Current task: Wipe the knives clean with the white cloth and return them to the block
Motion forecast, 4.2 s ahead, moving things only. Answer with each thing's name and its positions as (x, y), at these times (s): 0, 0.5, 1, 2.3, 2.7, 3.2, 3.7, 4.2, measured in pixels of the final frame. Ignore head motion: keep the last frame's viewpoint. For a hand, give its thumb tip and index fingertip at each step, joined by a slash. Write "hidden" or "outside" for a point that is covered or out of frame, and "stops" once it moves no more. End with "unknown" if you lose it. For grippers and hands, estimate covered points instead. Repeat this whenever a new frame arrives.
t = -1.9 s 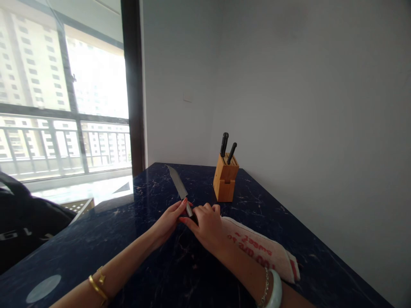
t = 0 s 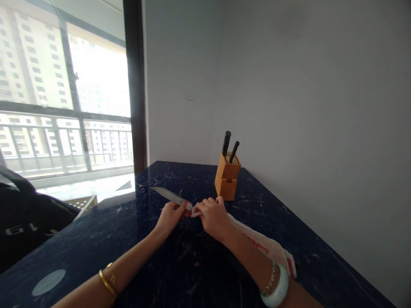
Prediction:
slim kitchen knife with black and steel handle: (185, 204) (175, 198) (188, 194) (185, 205) (178, 202) (181, 197) (247, 172) (262, 141)
white cloth with red lettering: (257, 240) (262, 239) (261, 242) (255, 241) (254, 241) (243, 234) (235, 238) (234, 236)
left hand: (188, 202)/(189, 208) (178, 194)/(180, 200) (183, 193)/(186, 207) (186, 200)/(188, 200) (175, 196)/(178, 196) (174, 196)/(176, 194) (190, 200)/(198, 206) (190, 202)/(197, 208)
right hand: (202, 213)/(198, 213) (206, 213)/(204, 204) (202, 203)/(204, 205) (201, 210)/(197, 211) (199, 217)/(194, 217) (189, 208)/(193, 190) (255, 158)/(259, 171) (274, 125)/(275, 140)

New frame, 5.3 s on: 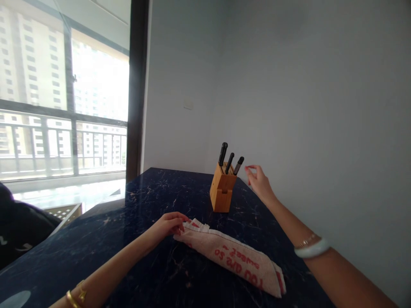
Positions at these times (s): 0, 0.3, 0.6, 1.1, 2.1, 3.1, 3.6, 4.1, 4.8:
white cloth with red lettering: (228, 254) (229, 255) (227, 255) (236, 257) (196, 238) (228, 218) stops
left hand: (185, 221)/(189, 221) (182, 228)/(188, 223) (186, 223)/(188, 222) (199, 231)/(209, 234) (209, 278)/(224, 257) (210, 230)/(217, 226) (187, 222)/(191, 212) (187, 233)/(194, 220) (189, 244)/(194, 228)
right hand: (246, 172)/(247, 172) (256, 246)/(256, 244) (266, 252)/(265, 254) (265, 262)/(270, 261) unknown

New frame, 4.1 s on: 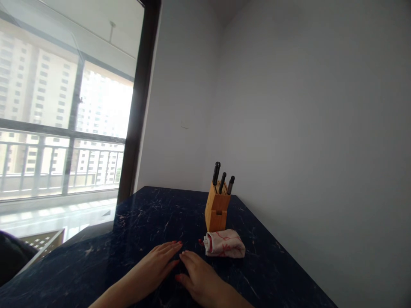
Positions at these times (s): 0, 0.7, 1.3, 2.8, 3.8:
left hand: (177, 262)/(185, 246) (178, 276)/(186, 256) (179, 277)/(186, 255) (180, 276)/(186, 257) (183, 278)/(187, 254)
right hand: (179, 276)/(178, 253) (178, 282)/(179, 258) (177, 281)/(179, 257) (179, 277)/(178, 258) (208, 209)/(225, 201)

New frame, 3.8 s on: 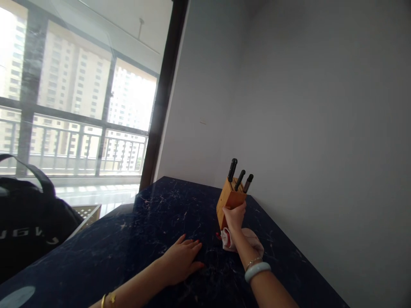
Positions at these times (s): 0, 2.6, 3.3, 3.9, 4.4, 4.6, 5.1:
slim kitchen knife with black and steel handle: (247, 186) (178, 172) stops
white cloth with red lettering: (245, 241) (230, 235) (151, 226) (157, 227) stops
wooden knife block: (231, 204) (173, 194) stops
cleaver with black handle: (230, 179) (173, 168) stops
left hand: (205, 265)/(207, 244) (163, 210)/(159, 193) (151, 195)/(154, 192) (198, 244)/(205, 234) (200, 259)/(206, 246) (199, 261)/(205, 250) (198, 261)/(205, 250)
right hand: (226, 205)/(244, 200) (237, 236)/(234, 236) (156, 229)/(154, 220) (215, 251)/(210, 234) unknown

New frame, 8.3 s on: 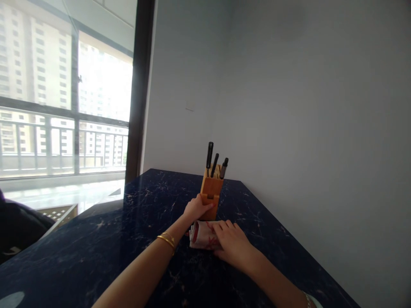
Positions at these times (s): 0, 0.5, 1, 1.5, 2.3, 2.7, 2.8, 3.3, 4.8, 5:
slim kitchen knife with black and steel handle: (223, 171) (230, 172) stops
white cloth with red lettering: (208, 236) (211, 235) (211, 238) (211, 238) (211, 238) (211, 238) (211, 238) (207, 236) (215, 244) (219, 236)
cleaver with black handle: (208, 165) (214, 167) (214, 168) (215, 167) (217, 113) (177, 205) (181, 206) (172, 207) (185, 246) (186, 245)
left hand: (213, 205)/(204, 198) (220, 205)/(209, 201) (218, 206)/(207, 200) (201, 207)/(196, 213) (191, 207)/(192, 220) (173, 193)/(193, 212) (180, 202)/(193, 214) (164, 223)/(168, 220) (176, 251)/(175, 246) (177, 253)/(176, 248)
right hand: (220, 248)/(213, 229) (217, 238)/(213, 228) (230, 209)/(225, 207) (215, 147)/(222, 147) (222, 65)/(221, 70) (184, 223)/(179, 215) (184, 236)/(176, 229) (207, 240)/(204, 230) (193, 237)/(191, 237) (201, 230)/(201, 230)

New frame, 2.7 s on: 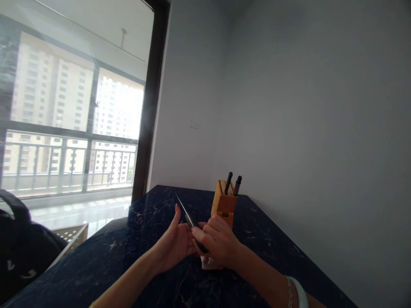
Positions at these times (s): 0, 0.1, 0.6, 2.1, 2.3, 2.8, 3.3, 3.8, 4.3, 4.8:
white cloth with red lettering: (215, 260) (215, 260) (219, 254) (227, 262) (231, 253) (232, 250) (230, 254) (232, 251) (230, 254) (232, 256)
cleaver with black handle: (189, 222) (192, 223) (183, 224) (196, 266) stops
left hand: (185, 211)/(204, 229) (191, 219)/(204, 232) (177, 241)/(179, 238) (189, 271)/(186, 266) (189, 273)/(187, 268) (190, 274)/(188, 272) stops
right hand: (197, 240)/(192, 232) (197, 253)/(189, 247) (218, 259)/(214, 248) (204, 256)/(202, 256) (212, 249)/(211, 248) (218, 249)/(213, 238) (213, 253)/(207, 245) (214, 251)/(209, 244) (213, 255)/(205, 245) (215, 255)/(210, 257)

